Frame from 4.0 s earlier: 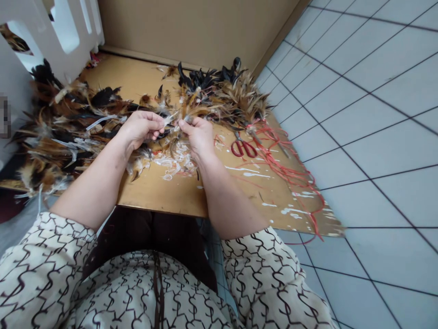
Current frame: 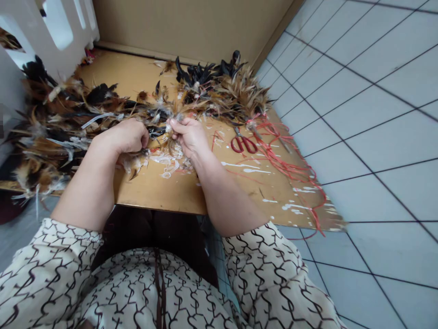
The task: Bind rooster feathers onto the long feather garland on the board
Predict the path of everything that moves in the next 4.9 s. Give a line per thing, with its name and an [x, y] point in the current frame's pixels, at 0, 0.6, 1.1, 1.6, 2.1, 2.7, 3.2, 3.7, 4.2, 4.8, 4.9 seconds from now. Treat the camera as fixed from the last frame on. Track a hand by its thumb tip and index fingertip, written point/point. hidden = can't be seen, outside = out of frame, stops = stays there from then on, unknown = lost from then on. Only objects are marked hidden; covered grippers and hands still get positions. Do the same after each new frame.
left hand: [135, 147]/[143, 151] [148, 129]/[157, 124] unknown
right hand: [163, 118]/[170, 123] [164, 117]/[168, 121] [163, 117]/[171, 123] [162, 119]/[169, 124] [172, 115]/[176, 119] [163, 132]/[171, 133] [164, 130]/[172, 132] [166, 125]/[171, 125] [173, 114]/[179, 117] [176, 108]/[178, 113] [177, 107]/[177, 113]

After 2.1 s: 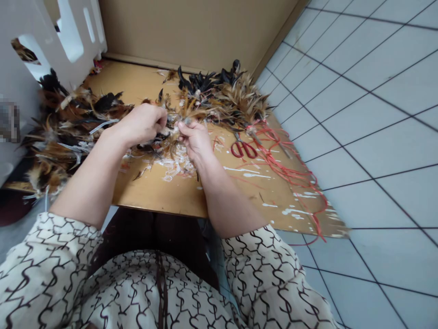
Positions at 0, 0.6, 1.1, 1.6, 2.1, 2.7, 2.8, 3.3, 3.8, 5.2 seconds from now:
small bunch of brown rooster feathers: [185, 120] [176, 128] [177, 128] [179, 126] [185, 121] stops
left hand: [157, 128]/[161, 131] [163, 135]/[167, 137] [167, 134]/[170, 133] [168, 128]/[171, 124] [178, 118]/[172, 128] [182, 125]/[177, 125] [181, 125]/[178, 125] [181, 126]/[181, 126] [181, 126]/[184, 121] [178, 130]/[176, 129]
right hand: [174, 122]/[178, 125] [166, 138]/[173, 138] [166, 135]/[174, 137] [168, 131]/[173, 132] [176, 121]/[180, 123] [178, 116]/[179, 120] [179, 115]/[179, 120] [179, 113]/[179, 119] [177, 117]/[183, 119] [173, 119]/[181, 127]

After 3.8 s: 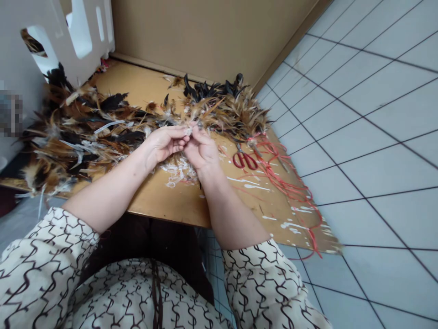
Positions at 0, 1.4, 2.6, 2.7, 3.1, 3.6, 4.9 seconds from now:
small bunch of brown rooster feathers: [193, 127] [192, 125] [194, 126] [194, 126] [195, 124] [193, 125] [186, 132]
left hand: [188, 132]/[192, 128] [185, 136]/[184, 136] [193, 132]/[188, 136] [193, 131]/[188, 137] [187, 131]/[185, 136] [183, 135]/[183, 136] [148, 145]/[149, 144]
right hand: [185, 123]/[191, 125] [181, 125]/[188, 133] [183, 125]/[190, 132] [183, 125]/[190, 132] [182, 122]/[187, 133] [178, 125]/[182, 133] [174, 132]/[183, 137]

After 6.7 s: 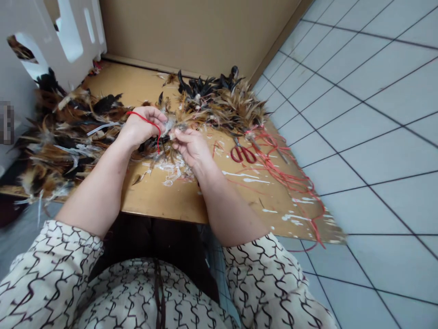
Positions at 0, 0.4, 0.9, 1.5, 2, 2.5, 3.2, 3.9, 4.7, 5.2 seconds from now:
small bunch of brown rooster feathers: [174, 126] [176, 125] [176, 123] [178, 122] [177, 123] [173, 118] [175, 114] [183, 112] [191, 111] [181, 117]
short piece of red string: [149, 122] [154, 123] [155, 123] [156, 124] [158, 127] [155, 124] [152, 121] hidden hidden hidden
left hand: [164, 131]/[165, 122] [171, 130]/[171, 122] [175, 129]/[170, 122] [178, 131]/[170, 125] [183, 135]/[171, 128] [179, 133]/[167, 126] [167, 123]/[165, 120] [149, 117]/[147, 113] [155, 129]/[156, 124] [168, 139]/[166, 135]
right hand: [169, 129]/[179, 134] [168, 131]/[177, 135] [165, 129]/[174, 134] [166, 130]/[173, 132] [168, 134]/[174, 135] [164, 130]/[172, 136] [163, 129]/[168, 134] unknown

